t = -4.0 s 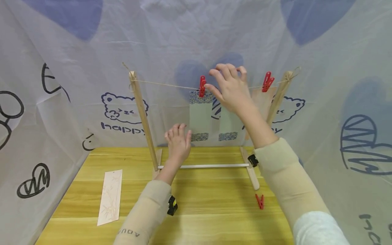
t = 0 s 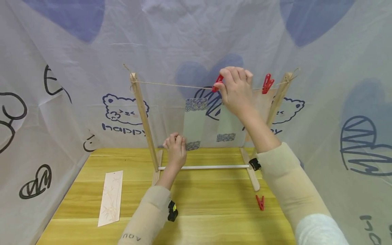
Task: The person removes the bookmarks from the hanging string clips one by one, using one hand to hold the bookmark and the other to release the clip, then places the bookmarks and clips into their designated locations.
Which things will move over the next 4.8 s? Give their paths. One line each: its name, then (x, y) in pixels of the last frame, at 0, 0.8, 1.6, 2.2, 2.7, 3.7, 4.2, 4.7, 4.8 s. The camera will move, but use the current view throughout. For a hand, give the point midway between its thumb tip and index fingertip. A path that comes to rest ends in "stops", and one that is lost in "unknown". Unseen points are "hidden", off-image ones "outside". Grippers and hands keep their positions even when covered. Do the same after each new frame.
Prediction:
green bookmark with blue patterned ends: (194, 125) (186, 131) (172, 140) (164, 147) (159, 153) (151, 163) (146, 168) (141, 171) (140, 172)
red plastic clip: (218, 83) (231, 98) (245, 119) (251, 126) (254, 131) (260, 143) (265, 148) (268, 153) (268, 154)
left hand: (184, 139) (177, 145) (164, 153) (158, 160) (154, 166) (146, 176) (141, 181) (137, 185) (136, 185)
right hand: (216, 81) (226, 100) (240, 119) (245, 126) (247, 132) (253, 142) (256, 146) (260, 151) (261, 152)

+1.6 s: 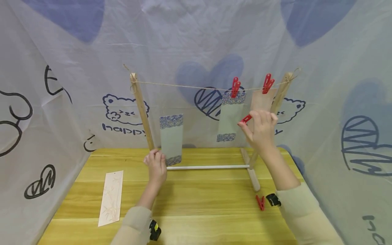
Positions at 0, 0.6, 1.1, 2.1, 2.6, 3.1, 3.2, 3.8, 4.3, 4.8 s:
green bookmark with blue patterned ends: (172, 140) (165, 147) (160, 153) (151, 163) (146, 169) (141, 172) (140, 173) (131, 177) (126, 181) (123, 183)
red plastic clip: (246, 120) (252, 127) (254, 132) (260, 144) (265, 148) (268, 153) (268, 155) (272, 163) (272, 170) (273, 179)
left hand: (164, 153) (158, 161) (154, 167) (146, 176) (141, 182) (137, 185) (136, 186) (128, 189) (123, 193) (121, 195)
right hand: (240, 119) (246, 126) (248, 132) (253, 142) (257, 147) (261, 151) (261, 152) (263, 160) (264, 167) (264, 174)

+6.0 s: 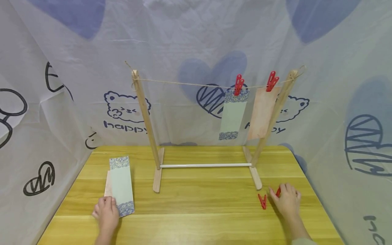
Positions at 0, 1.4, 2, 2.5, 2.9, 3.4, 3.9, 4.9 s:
red plastic clip: (278, 192) (279, 198) hidden hidden hidden hidden (275, 204) (275, 204)
left hand: (117, 196) (112, 197) (113, 198) (113, 199) (113, 198) (113, 195) (119, 187) (142, 163)
right hand: (269, 187) (268, 193) (268, 193) (268, 191) (268, 191) (269, 190) (271, 179) (269, 142)

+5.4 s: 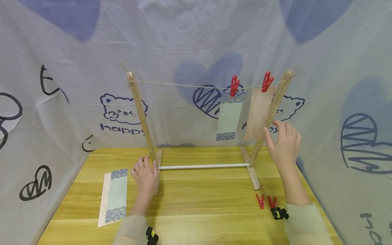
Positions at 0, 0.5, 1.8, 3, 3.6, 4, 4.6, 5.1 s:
left hand: (154, 157) (167, 148) (196, 130) (216, 126) (218, 127) (218, 129) stops
right hand: (265, 126) (261, 112) (244, 87) (230, 80) (230, 81) (230, 82) (229, 84) (232, 83)

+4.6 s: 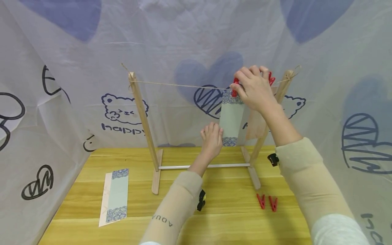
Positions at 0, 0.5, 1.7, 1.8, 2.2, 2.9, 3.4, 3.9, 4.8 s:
green bookmark with blue patterned ends: (231, 118) (231, 119) (222, 121) (221, 122) (218, 125) (209, 133) (202, 139) (191, 145) (177, 156)
red plastic clip: (235, 87) (237, 84) (247, 79) (248, 80) (250, 88) (250, 105) (254, 114) (261, 121) (268, 135)
left hand: (219, 130) (219, 131) (211, 133) (210, 134) (207, 136) (199, 144) (192, 149) (183, 156) (171, 166)
right hand: (230, 84) (232, 83) (242, 80) (243, 81) (244, 88) (244, 104) (248, 112) (255, 119) (261, 132)

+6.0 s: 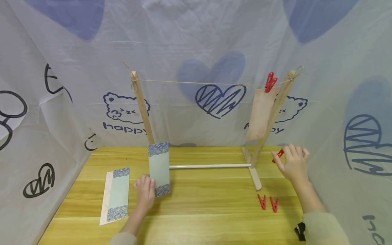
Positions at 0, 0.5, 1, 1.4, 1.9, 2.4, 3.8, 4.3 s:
green bookmark with blue patterned ends: (159, 169) (148, 176) (138, 181) (131, 184) (124, 187) (123, 190) (124, 193) (123, 194)
red plastic clip: (279, 154) (281, 162) (282, 169) (284, 175) (287, 184) (288, 192) (288, 201) (289, 203)
left hand: (154, 179) (144, 185) (134, 190) (127, 192) (121, 194) (118, 195) stops
right hand: (272, 151) (274, 157) (275, 164) (276, 170) (279, 180) (279, 186) (278, 193) (279, 196)

